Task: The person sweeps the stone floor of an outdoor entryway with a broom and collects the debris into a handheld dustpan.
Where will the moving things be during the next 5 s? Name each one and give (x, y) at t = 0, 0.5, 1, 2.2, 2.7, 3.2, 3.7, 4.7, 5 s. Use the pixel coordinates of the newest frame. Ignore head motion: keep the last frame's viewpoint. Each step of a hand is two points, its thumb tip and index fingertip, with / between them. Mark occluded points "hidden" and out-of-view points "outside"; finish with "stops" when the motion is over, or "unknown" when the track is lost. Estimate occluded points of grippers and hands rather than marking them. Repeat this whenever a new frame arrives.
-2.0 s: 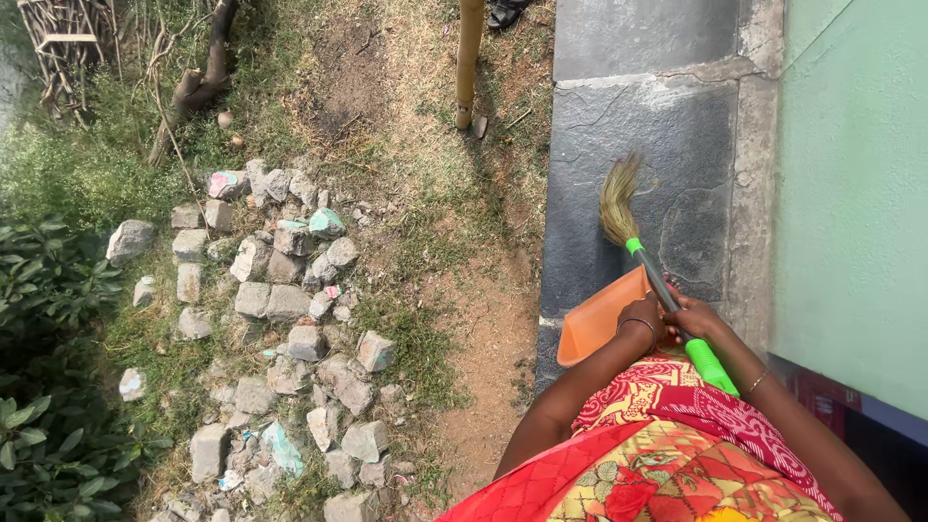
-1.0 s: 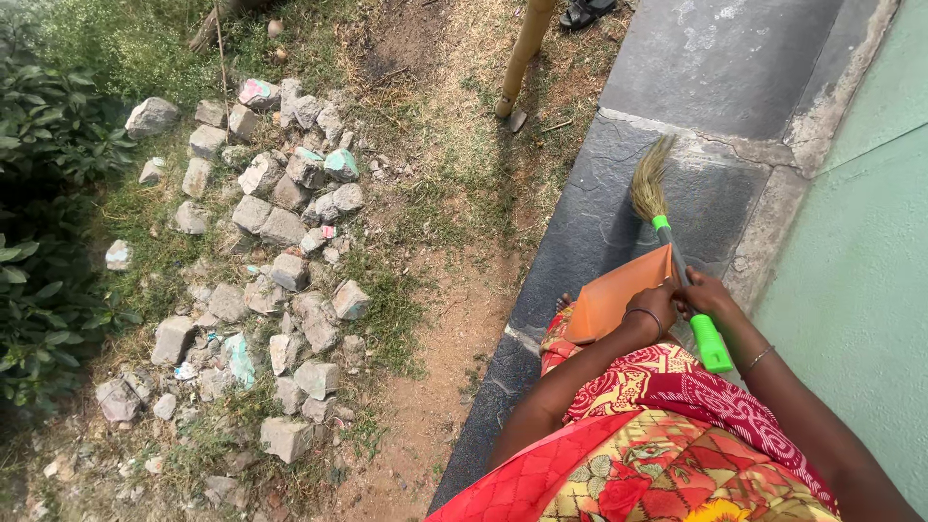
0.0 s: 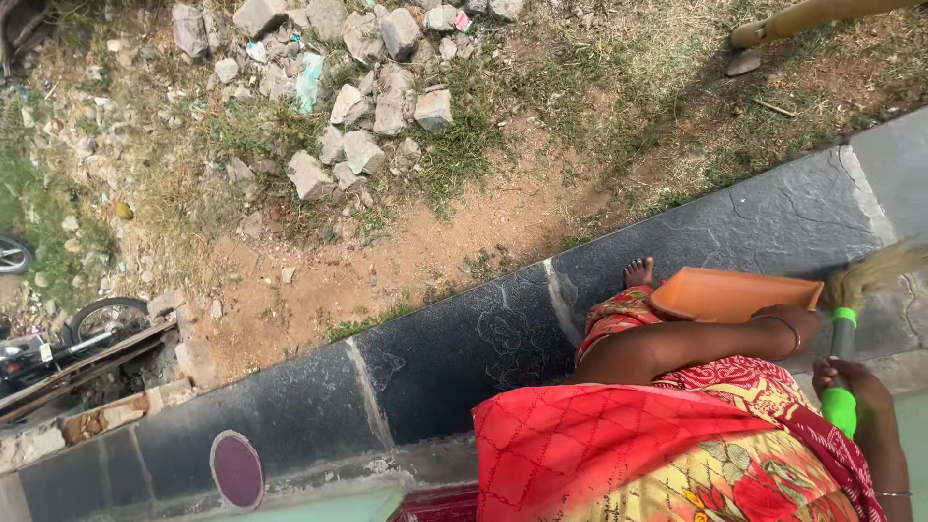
grass broom with green and grey handle: (844, 326) (889, 225) outside (607, 442) (581, 384) (588, 433) (551, 411) (515, 406) (508, 413)
orange plastic dustpan: (732, 296) (761, 284) (804, 298) (654, 423) (633, 430) (639, 457) (617, 448) (589, 443) (569, 452)
left hand: (803, 338)/(804, 329) (835, 304)/(835, 293) (893, 293)/(883, 278) (678, 374)/(648, 372) (648, 390)/(628, 384) (637, 404)/(621, 406) (610, 405)/(596, 402) (571, 400)/(555, 400) (557, 406)/(541, 412)
right hand: (819, 350)/(823, 357) (913, 310)/(921, 307) outside (723, 415)/(699, 394) (650, 388)/(625, 363) (655, 422)/(622, 401) (603, 408)/(576, 381) (557, 396)/(530, 377) (557, 395)/(530, 381)

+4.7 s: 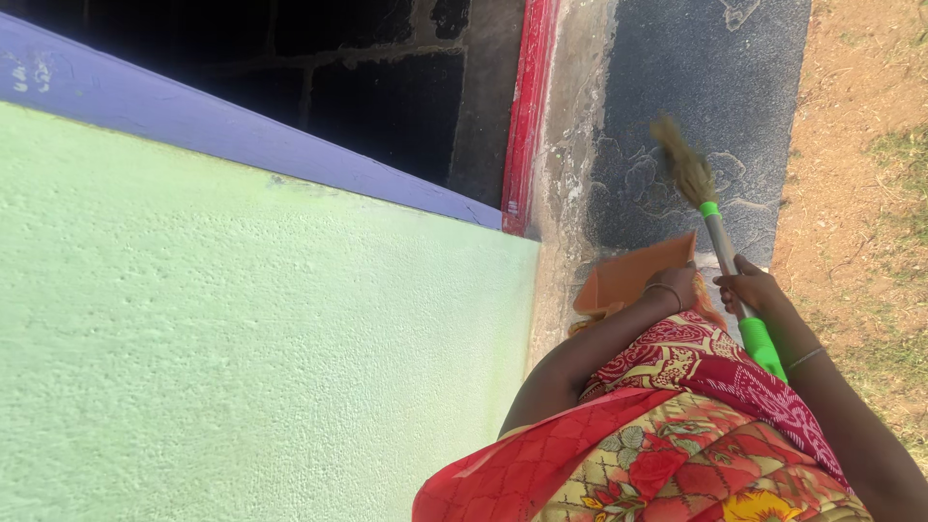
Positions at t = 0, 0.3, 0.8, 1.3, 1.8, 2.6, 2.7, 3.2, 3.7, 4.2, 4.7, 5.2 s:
grass broom with green and grey handle: (713, 222) (707, 209) (624, 190) (680, 140) (595, 144) (570, 129) (573, 133) (684, 109) (622, 70) outside outside outside
orange plastic dustpan: (632, 277) (635, 256) (626, 229) (620, 187) (607, 175) (591, 161) (590, 165) (597, 162) (593, 122) (658, 39) (658, 8) outside
left hand: (692, 287)/(692, 265) (696, 272)/(690, 246) (686, 249)/(679, 211) (674, 194)/(671, 171) (659, 184)/(659, 159) (640, 168)/(642, 146) (640, 172)/(642, 152) (654, 164)/(650, 152) (653, 122)/(647, 107) (709, 42)/(710, 34) (715, 25)/outside outside
right hand: (713, 281)/(735, 251) (713, 281)/(730, 248) (675, 263)/(682, 236) (689, 205)/(708, 179) (646, 205)/(649, 192) (625, 192)/(631, 193) (625, 191)/(633, 195) (672, 162)/(685, 151) (649, 126)/(659, 107) (712, 49)/(732, 33) (715, 29)/(727, 17) outside

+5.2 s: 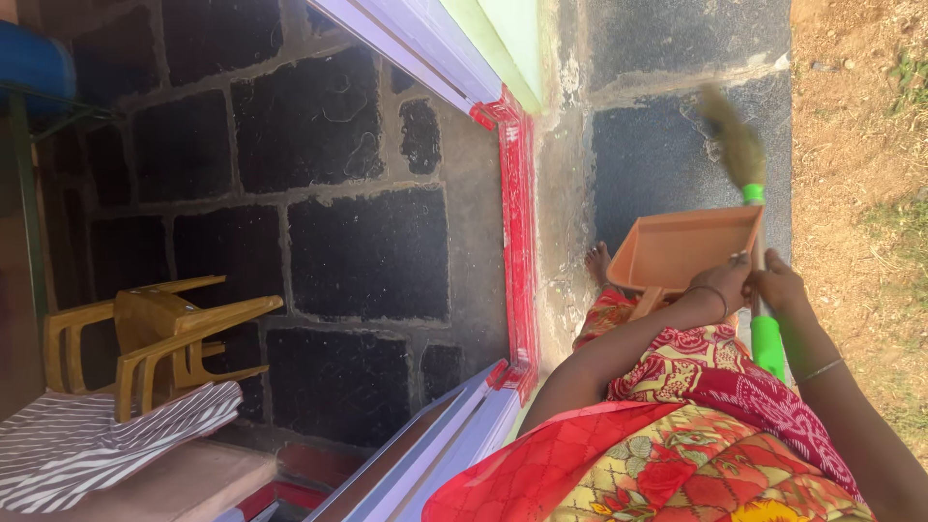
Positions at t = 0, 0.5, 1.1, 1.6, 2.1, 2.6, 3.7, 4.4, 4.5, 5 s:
grass broom with green and grey handle: (754, 199) (695, 185) (738, 178) (625, 147) (720, 117) (645, 94) (732, 65) (693, 1) outside outside
orange plastic dustpan: (684, 251) (648, 238) (653, 218) (626, 196) (613, 175) (617, 145) (659, 87) (629, 49) (626, 46) (616, 32)
left hand: (748, 285)/(744, 256) (721, 277)/(716, 232) (710, 257)/(719, 221) (687, 224)/(688, 191) (664, 202)/(671, 166) (684, 166)/(678, 137) (721, 99)/(718, 63) (691, 54)/(686, 20) (686, 51)/(680, 16) (676, 31)/outside
right hand: (748, 277)/(769, 246) (719, 268)/(730, 241) (723, 246)/(751, 220) (675, 236)/(681, 209) (698, 195)/(728, 169) (679, 161)/(686, 139) (756, 115)/(761, 93) (720, 69)/(729, 45) (695, 74)/(700, 55) (739, 47)/(759, 30)

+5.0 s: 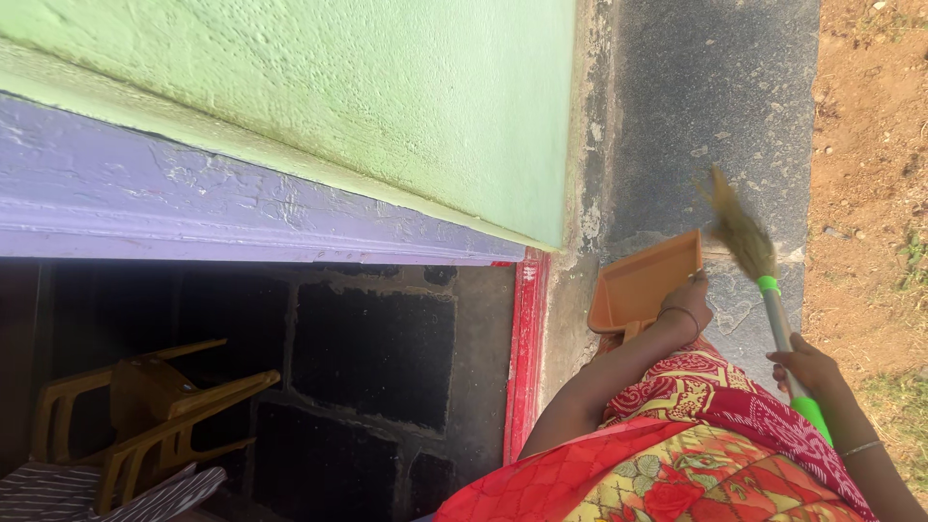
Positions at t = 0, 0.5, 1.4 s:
grass broom with green and grey handle: (771, 296) (662, 221) (686, 196)
orange plastic dustpan: (644, 284) (633, 268) (634, 250)
left hand: (702, 306)/(700, 270) (711, 302)/(697, 262) (705, 261)/(683, 233)
right hand: (761, 353)/(781, 327) (704, 310)/(709, 281) (697, 262)/(709, 236)

